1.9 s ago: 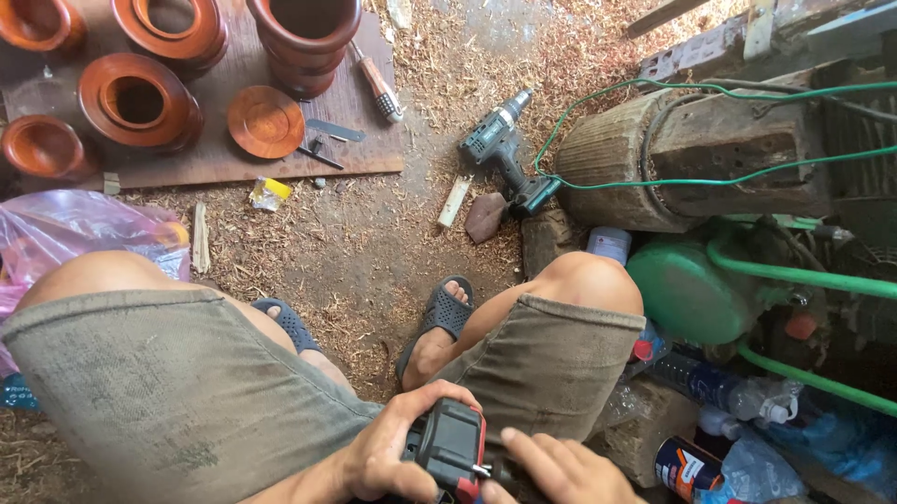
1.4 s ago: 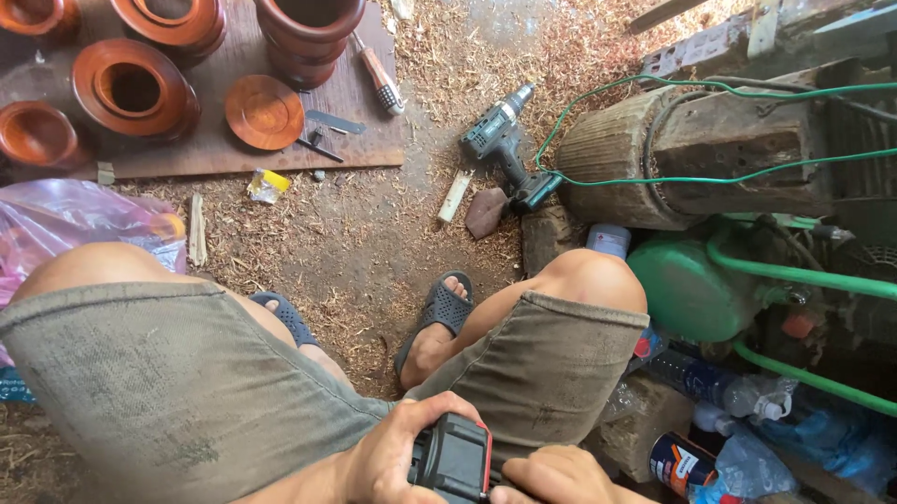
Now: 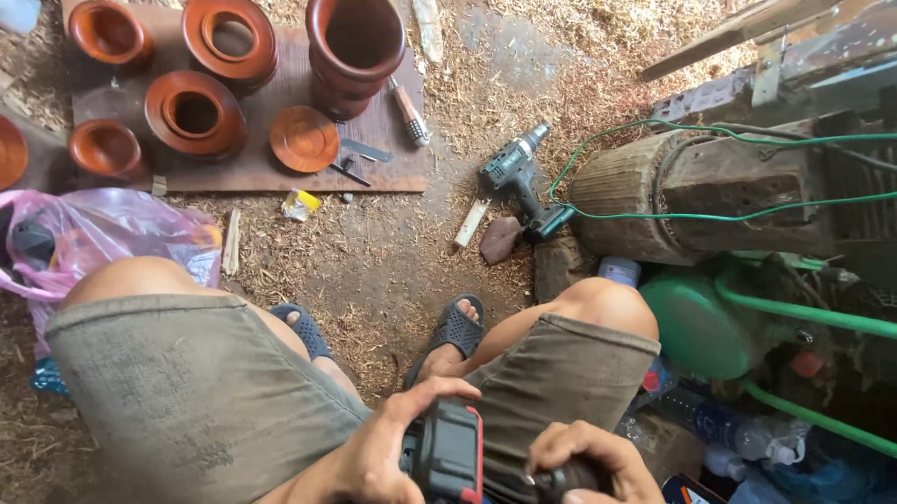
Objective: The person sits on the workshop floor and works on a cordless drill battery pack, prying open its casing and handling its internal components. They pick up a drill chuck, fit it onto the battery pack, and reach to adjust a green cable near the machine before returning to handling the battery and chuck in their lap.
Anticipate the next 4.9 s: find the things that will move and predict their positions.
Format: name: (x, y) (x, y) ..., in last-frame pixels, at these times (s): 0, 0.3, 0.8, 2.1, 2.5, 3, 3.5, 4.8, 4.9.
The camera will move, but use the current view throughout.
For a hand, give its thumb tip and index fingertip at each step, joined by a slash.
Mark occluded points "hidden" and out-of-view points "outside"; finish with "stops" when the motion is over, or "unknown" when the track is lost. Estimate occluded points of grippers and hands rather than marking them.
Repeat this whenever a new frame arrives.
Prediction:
black and red battery pack: (446, 451) (451, 454) (430, 432) (372, 333) (342, 305) (372, 323) (374, 322) (363, 324) (376, 336)
dark metal drill chuck: (568, 483) (536, 486) (474, 461) (419, 292) (404, 189) hidden hidden (447, 260) (450, 282)
left hand: outside/(468, 395) outside/(474, 412) (429, 480)/(451, 389) (382, 363)/(363, 290) (357, 330)/(318, 276) (359, 334)/(342, 316) (367, 329)/(351, 315) (372, 344)/(359, 301) (378, 361)/(373, 314)
right hand: (564, 496)/(545, 459) (519, 499)/(500, 410) (446, 488)/(442, 376) (420, 327)/(380, 286) (399, 179)/(390, 170) (339, 135)/(351, 138) (347, 142)/(358, 125) (438, 243)/(436, 246) (447, 313)/(446, 305)

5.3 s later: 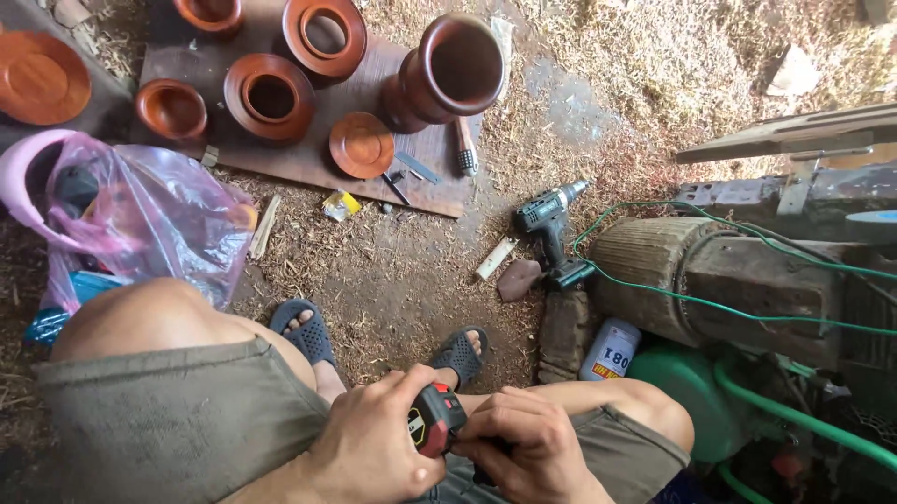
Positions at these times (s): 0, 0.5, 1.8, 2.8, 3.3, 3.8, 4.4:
black and red battery pack: (435, 419) (433, 467) (446, 425) (438, 404) (473, 406) (473, 407) (497, 407)
dark metal drill chuck: (491, 455) (490, 483) (481, 484) (470, 494) (502, 468) (525, 458) (508, 492)
left hand: (432, 450)/(445, 370) outside/(446, 449) (451, 453)/(442, 387) (445, 435)/(433, 364) (474, 423)/(479, 371) (480, 432)/(472, 372) (496, 432)/(497, 370)
right hand: (459, 451)/(469, 440) (457, 496)/(470, 464) outside/(501, 493) (513, 485)/(471, 467) outside/(531, 442) (530, 497)/(525, 461) (550, 480)/(494, 458)

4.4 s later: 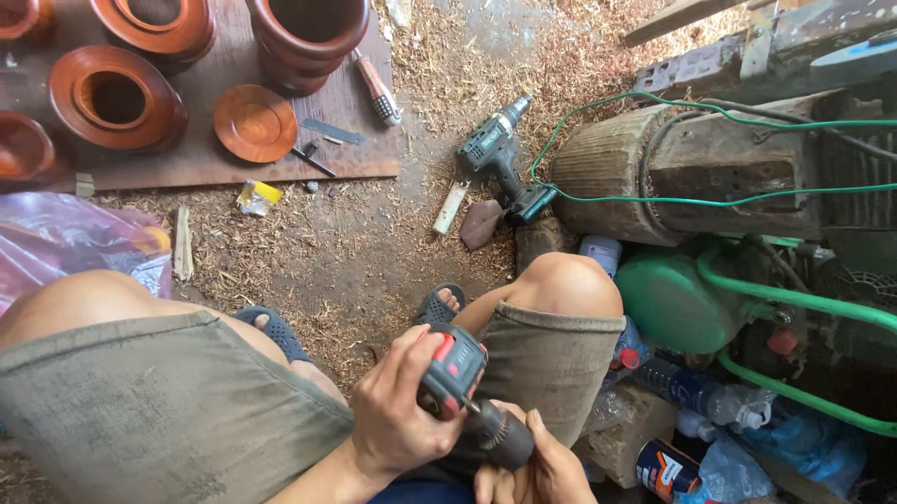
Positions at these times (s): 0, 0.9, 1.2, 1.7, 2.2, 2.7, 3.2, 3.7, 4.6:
black and red battery pack: (450, 370) (420, 365) (421, 372) (419, 378) (412, 378) (415, 375) (418, 370) (416, 363) (408, 365)
dark metal drill chuck: (502, 435) (472, 421) (480, 419) (472, 437) (466, 422) (464, 424) (468, 418) (465, 396) (464, 415)
left hand: (459, 392)/(436, 334) (435, 382)/(399, 329) (430, 387)/(404, 336) (436, 397)/(403, 339) (426, 398)/(398, 345) (428, 392)/(400, 340) (423, 389)/(399, 336) (425, 381)/(401, 333) (416, 382)/(395, 335)
right hand: (539, 411)/(482, 406) (499, 416)/(466, 394) (494, 472)/(487, 379) (453, 459)/(452, 413) (488, 447)/(462, 376) (444, 434)/(446, 400) (486, 393)/(451, 364) (454, 411)/(464, 374) (457, 467)/(478, 383)

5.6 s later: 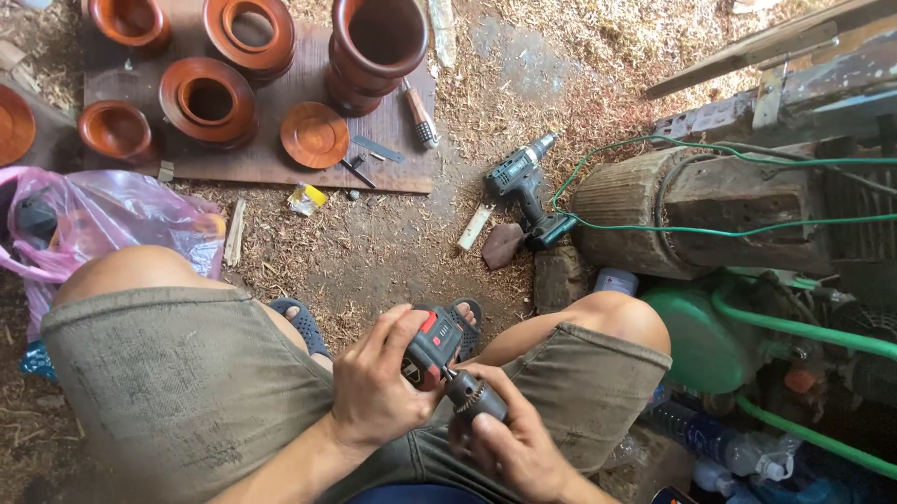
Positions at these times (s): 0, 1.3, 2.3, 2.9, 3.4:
black and red battery pack: (433, 346) (421, 343) (410, 358) (418, 441) (412, 444)
dark metal drill chuck: (476, 402) (470, 385) (511, 418) hidden hidden
left hand: (438, 367)/(423, 310) (429, 363)/(412, 305) (437, 384)/(406, 326) outside/(409, 387) (394, 491)/(404, 393)
right hand: (477, 420)/(466, 363) (460, 394)/(463, 367) (523, 434)/(511, 386) outside/(423, 397) (411, 496)/(420, 402)

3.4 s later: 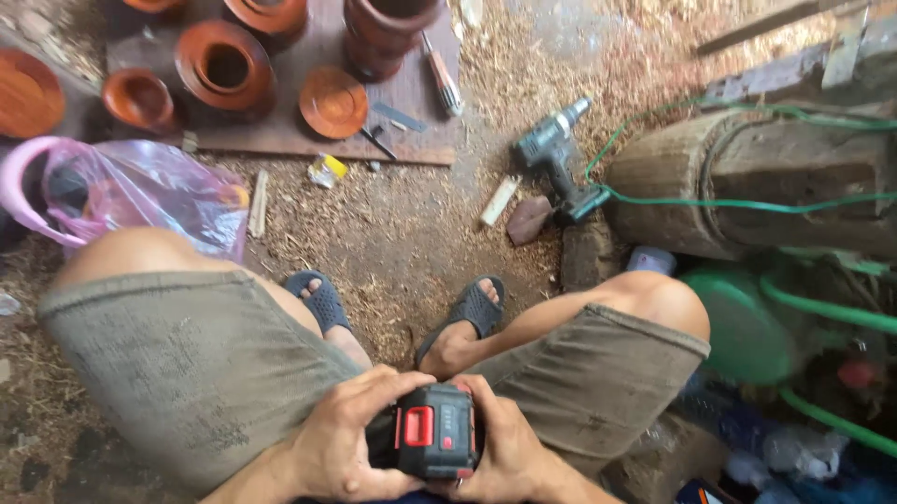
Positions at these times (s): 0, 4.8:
right hand: (432, 481)/(443, 388) (598, 206)/(593, 203)

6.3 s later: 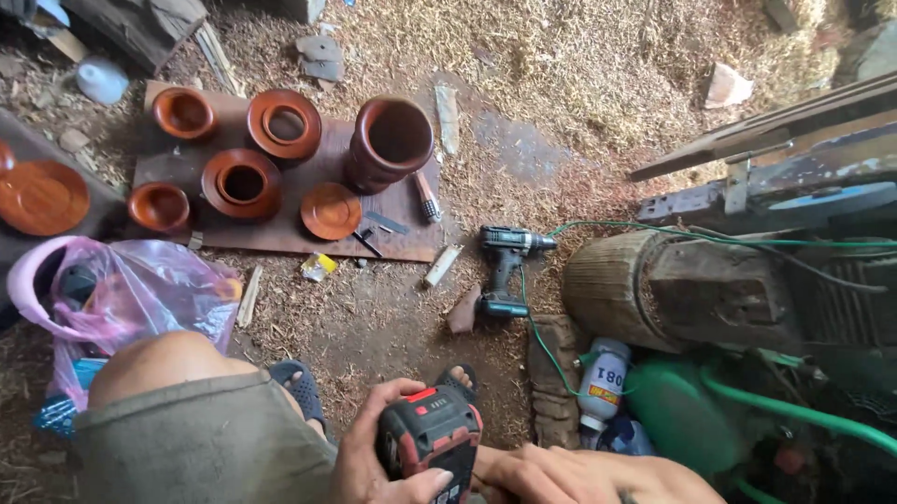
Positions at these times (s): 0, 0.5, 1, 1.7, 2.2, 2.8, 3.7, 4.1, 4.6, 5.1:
black and red battery pack: (429, 441) (427, 442) (435, 441) (476, 452) (452, 427) (448, 433) (446, 432) (446, 426) (445, 423) (456, 439)
dark metal drill chuck: hidden hidden hidden hidden (566, 446) (571, 500) (516, 459) (515, 461) (517, 473) outside
left hand: (439, 470)/(426, 387) (442, 473)/(425, 404) (429, 458)/(426, 404) (413, 416)/(451, 399) (422, 415)/(461, 375) (428, 405)/(454, 382) (435, 408)/(452, 378) (443, 408)/(450, 379) (445, 410)/(447, 379) (457, 421)/(467, 394)
right hand: (526, 467)/(527, 458) (484, 449)/(489, 441) (489, 452)/(502, 438) (521, 480)/(499, 427) (563, 473)/(549, 405) outside/(592, 478) (522, 481)/(535, 452) (522, 487)/(529, 452) outside/(541, 445) outside

